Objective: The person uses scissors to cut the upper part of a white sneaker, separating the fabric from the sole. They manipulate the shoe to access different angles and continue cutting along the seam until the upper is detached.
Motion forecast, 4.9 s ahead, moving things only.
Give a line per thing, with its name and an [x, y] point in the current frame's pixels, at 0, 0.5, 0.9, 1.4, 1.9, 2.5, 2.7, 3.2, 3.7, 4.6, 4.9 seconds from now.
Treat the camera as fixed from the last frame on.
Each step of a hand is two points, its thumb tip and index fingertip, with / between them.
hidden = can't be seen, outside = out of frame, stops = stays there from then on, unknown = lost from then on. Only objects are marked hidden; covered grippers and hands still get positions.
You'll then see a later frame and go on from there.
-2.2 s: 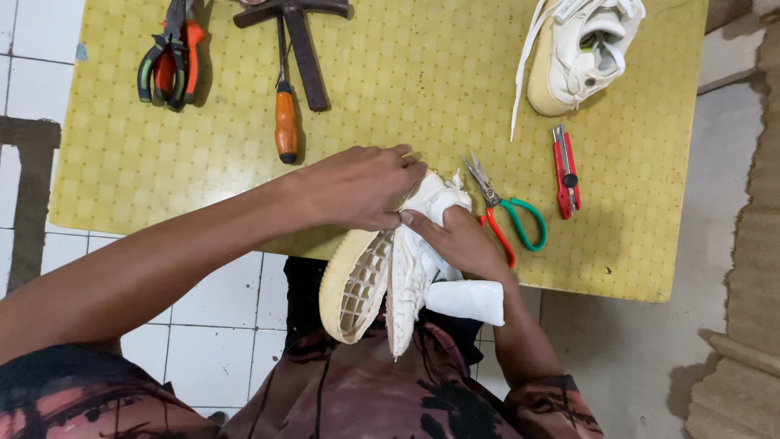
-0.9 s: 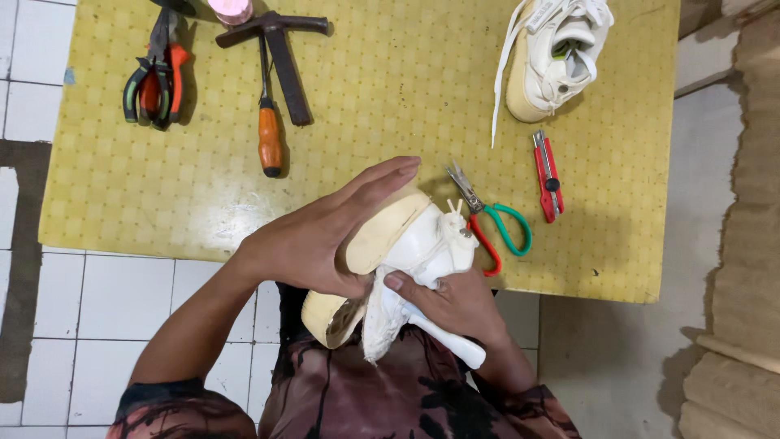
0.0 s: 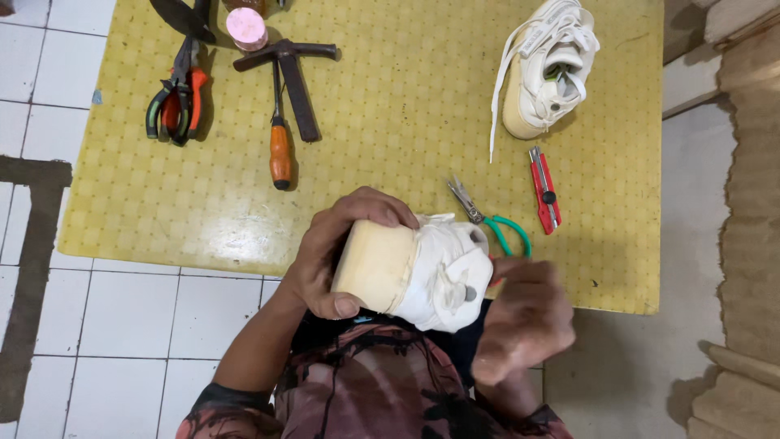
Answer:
white sneaker with loose tan sole: [412, 271] [399, 280] [396, 287] [395, 282] [427, 283] [413, 256] [411, 247] [434, 265] [404, 248] [419, 239] [423, 239]
left hand: [358, 310]/[393, 234] [363, 329]/[388, 252] [359, 324]/[384, 263] [354, 301]/[377, 243] [412, 267]/[427, 228] [395, 206]/[419, 195] [388, 197]/[414, 180] [407, 223]/[432, 200] [404, 190]/[419, 183] [416, 187]/[425, 177] [422, 188]/[430, 175]
right hand: [488, 383]/[511, 348] [386, 340]/[427, 272] [379, 355]/[414, 275] [381, 330]/[431, 298] [473, 371]/[452, 265] [406, 287]/[430, 238] [402, 271]/[439, 241] [423, 306]/[448, 246] [396, 276]/[422, 227] [385, 317]/[434, 226] [402, 282]/[450, 224]

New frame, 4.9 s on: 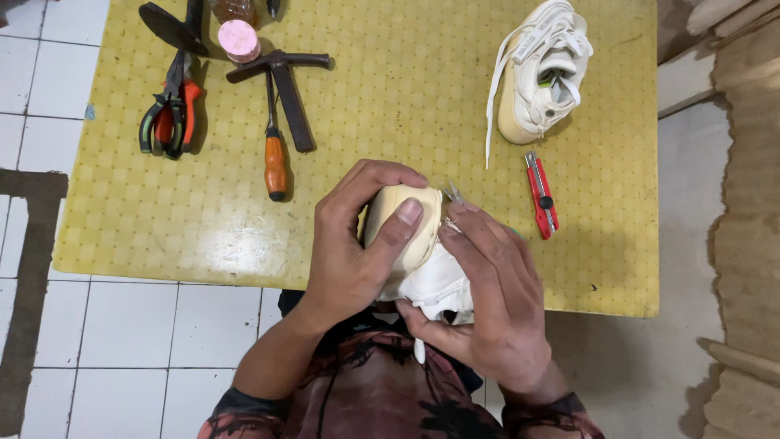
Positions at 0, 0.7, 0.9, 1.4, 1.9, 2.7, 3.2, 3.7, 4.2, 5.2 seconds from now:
white sneaker with loose tan sole: [420, 259] [422, 276] [432, 287] [414, 285] [388, 258] [389, 265] [400, 267] [407, 293] [399, 302] [394, 325]
left hand: [417, 209]/[426, 195] [429, 242]/[437, 227] [437, 271]/[448, 250] [403, 274]/[424, 250] [397, 274]/[408, 209] [389, 279]/[402, 241] [405, 211]/[407, 206] [397, 199]/[426, 214] [415, 232]/[412, 218] [412, 240]/[419, 247]
right hand: [401, 299]/[447, 242] [427, 299]/[436, 274] [449, 295]/[451, 300] [433, 273]/[434, 286] [390, 273]/[390, 273] [411, 269]/[402, 269] [423, 262]/[417, 246] [432, 298]/[425, 250] [410, 276]/[407, 240] [405, 298]/[410, 288]

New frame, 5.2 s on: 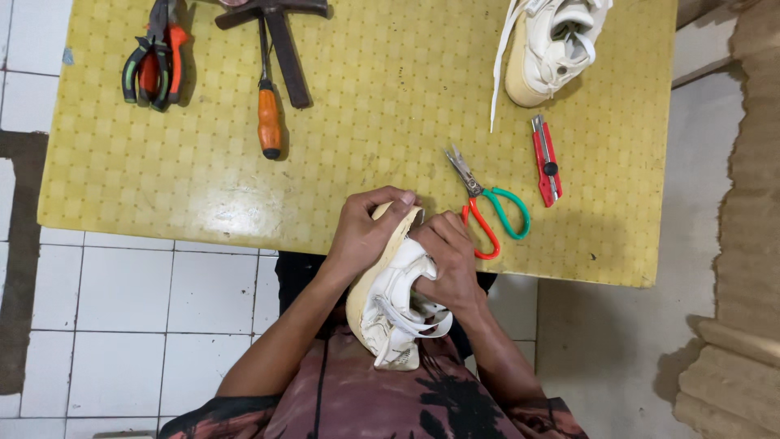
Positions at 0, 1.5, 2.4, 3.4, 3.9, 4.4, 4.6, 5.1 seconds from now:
white sneaker with loose tan sole: [392, 287] [385, 243] [384, 248] [388, 250] [412, 260] [389, 226] [408, 185] [400, 178]
scissors with red and green handles: [483, 200] [481, 204] [507, 242] [551, 218] [503, 203] [487, 232] [496, 230] [477, 227]
left hand: [413, 201]/[421, 208] [437, 260]/[440, 245] [441, 263]/[444, 250] [442, 285]/[458, 246] [443, 285]/[487, 225] [439, 238]/[435, 244] [458, 233]/[466, 222] [454, 234]/[422, 222]
right hand: [405, 261]/[410, 250] [494, 244]/[499, 198] [505, 299]/[503, 239] [537, 257]/[527, 216] [470, 224]/[492, 203] [464, 267]/[482, 233] [465, 253]/[496, 225] [448, 247]/[483, 224]

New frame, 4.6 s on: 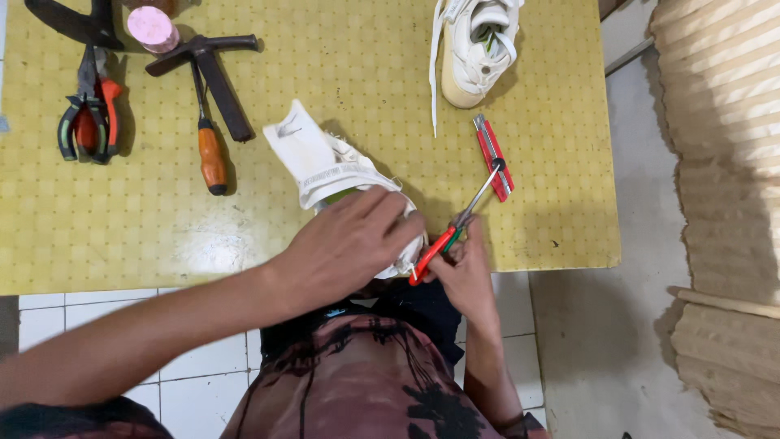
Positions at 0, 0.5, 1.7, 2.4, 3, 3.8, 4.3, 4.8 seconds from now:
white sneaker with loose tan sole: [353, 201] [346, 195] [343, 193] [345, 201] [345, 199] [347, 194] [348, 188] [339, 189]
scissors with red and green handles: [453, 232] [432, 232] [444, 300] [447, 311] [443, 309] [447, 307] [462, 251] [429, 200]
left hand: [399, 242]/[406, 230] [403, 242]/[374, 235] [393, 237]/[385, 243] [405, 255]/[407, 224] [404, 255]/[407, 231] [404, 255]/[406, 236] [392, 245]/[374, 255] [399, 231]/[367, 253]
right hand: [425, 259]/[453, 226] [405, 255]/[437, 227] [437, 307]/[427, 317] [450, 314]/[425, 334] [436, 315]/[424, 328] [435, 321]/[434, 322] [445, 263]/[459, 237] [427, 222]/[425, 205]

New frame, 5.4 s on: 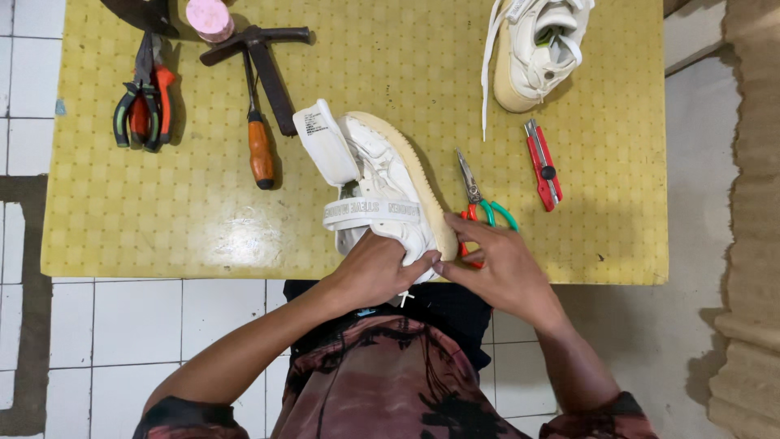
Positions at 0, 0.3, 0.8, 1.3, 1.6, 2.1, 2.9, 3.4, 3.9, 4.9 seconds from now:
scissors with red and green handles: [479, 207] [479, 207] [479, 207] [479, 207] [476, 206] [492, 246] [487, 306] [490, 309] [486, 304] [489, 311]
left hand: [440, 251]/[415, 270] [439, 251]/[409, 268] [445, 249]/[408, 267] [447, 241]/[419, 259] [443, 242]/[417, 260] [446, 235]/[421, 257] [445, 244]/[427, 261] stops
right hand: [440, 277]/[446, 222] [444, 260]/[445, 223] [451, 253]/[444, 221] [450, 232]/[438, 210] [481, 225]/[491, 201] [492, 288]/[498, 228] [494, 335]/[467, 318] [500, 332]/[468, 325] [485, 327]/[471, 317] [489, 331]/[471, 328]

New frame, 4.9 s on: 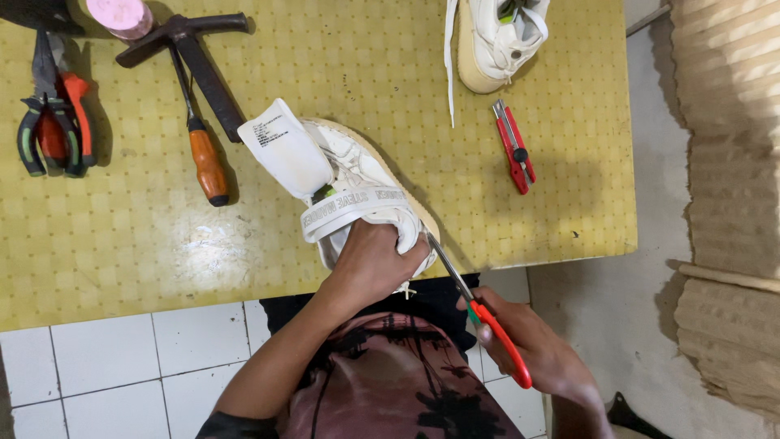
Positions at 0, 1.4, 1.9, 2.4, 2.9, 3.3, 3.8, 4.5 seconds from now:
scissors with red and green handles: [475, 307] [483, 310] [462, 202] [456, 191] stops
left hand: [422, 241]/[405, 261] [422, 245]/[395, 265] [408, 247]/[403, 259] [406, 244]/[390, 268] [410, 243]/[400, 240] [417, 237]/[394, 251] [420, 218]/[395, 246] [424, 221]/[399, 245]
right hand: [477, 331]/[459, 326] [486, 335]/[476, 339] [460, 229]/[467, 199] [416, 272]/[408, 206] [426, 247]/[416, 218] [425, 243]/[412, 203] [424, 231]/[414, 205] [434, 220]/[417, 202]

